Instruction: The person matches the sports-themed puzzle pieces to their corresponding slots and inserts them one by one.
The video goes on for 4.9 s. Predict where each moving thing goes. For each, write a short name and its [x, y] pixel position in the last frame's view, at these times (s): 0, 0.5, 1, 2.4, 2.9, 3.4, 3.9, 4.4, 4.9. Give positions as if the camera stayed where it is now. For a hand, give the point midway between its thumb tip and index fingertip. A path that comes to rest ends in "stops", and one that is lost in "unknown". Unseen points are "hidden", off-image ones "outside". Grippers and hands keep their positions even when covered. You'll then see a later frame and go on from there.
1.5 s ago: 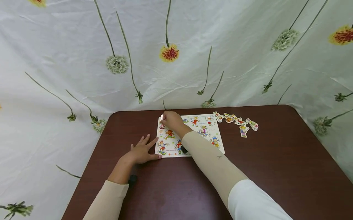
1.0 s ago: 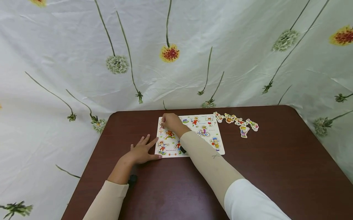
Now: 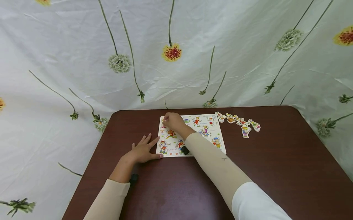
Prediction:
golfer puzzle piece: [246, 131] [246, 131] [246, 131] [246, 131] [245, 131] [244, 130] [229, 129] [208, 129] [193, 130]
right hand: [158, 121] [167, 115] [191, 114] [238, 129] [237, 131] [237, 130] [221, 129] [201, 128] [185, 128]

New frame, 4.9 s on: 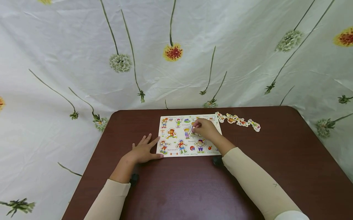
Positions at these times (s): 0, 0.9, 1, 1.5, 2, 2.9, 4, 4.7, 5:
golfer puzzle piece: [194, 130] [187, 132] stops
right hand: [186, 128] [179, 134] [179, 134] [179, 133] [185, 125] [228, 116] [234, 121] [234, 119] [228, 118]

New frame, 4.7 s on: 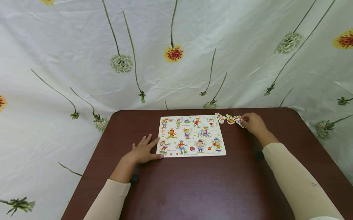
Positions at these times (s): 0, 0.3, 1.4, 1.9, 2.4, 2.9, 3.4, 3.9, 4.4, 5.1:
soccer player puzzle piece: [240, 122] [236, 121] [198, 119] [196, 121] [197, 123] stops
right hand: [233, 120] [228, 119] [193, 119] [190, 120] [191, 122] [191, 122] [192, 120] [209, 110] [215, 115] [215, 117]

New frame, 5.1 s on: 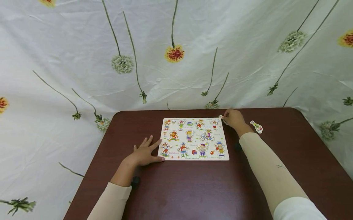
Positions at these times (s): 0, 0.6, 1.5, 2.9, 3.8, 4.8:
red-shorts athlete puzzle piece: [223, 119] [221, 118] [214, 124] stops
right hand: [217, 117] [214, 116] [207, 125] [219, 118] [249, 125] [249, 127]

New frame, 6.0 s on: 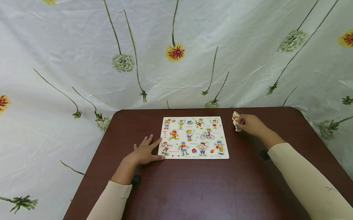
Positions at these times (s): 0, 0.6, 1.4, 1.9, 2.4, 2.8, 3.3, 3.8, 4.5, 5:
green-shirt athlete puzzle piece: [238, 124] [207, 122] [180, 122] stops
right hand: [230, 124] [199, 123] [174, 122] [174, 124] [174, 122] [179, 112] [203, 105] [224, 110] [228, 118] [226, 116]

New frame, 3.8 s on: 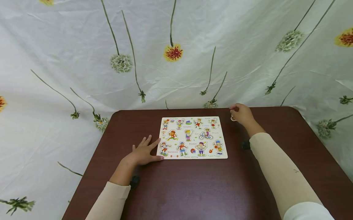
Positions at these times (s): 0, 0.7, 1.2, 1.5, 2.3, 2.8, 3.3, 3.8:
orange runner puzzle piece: [234, 117] [234, 117] [232, 117] [227, 118] [197, 124] [176, 129] [172, 134] [172, 135]
right hand: [223, 110] [227, 118] [225, 116] [221, 117] [190, 124] [170, 130] [165, 134] [165, 135]

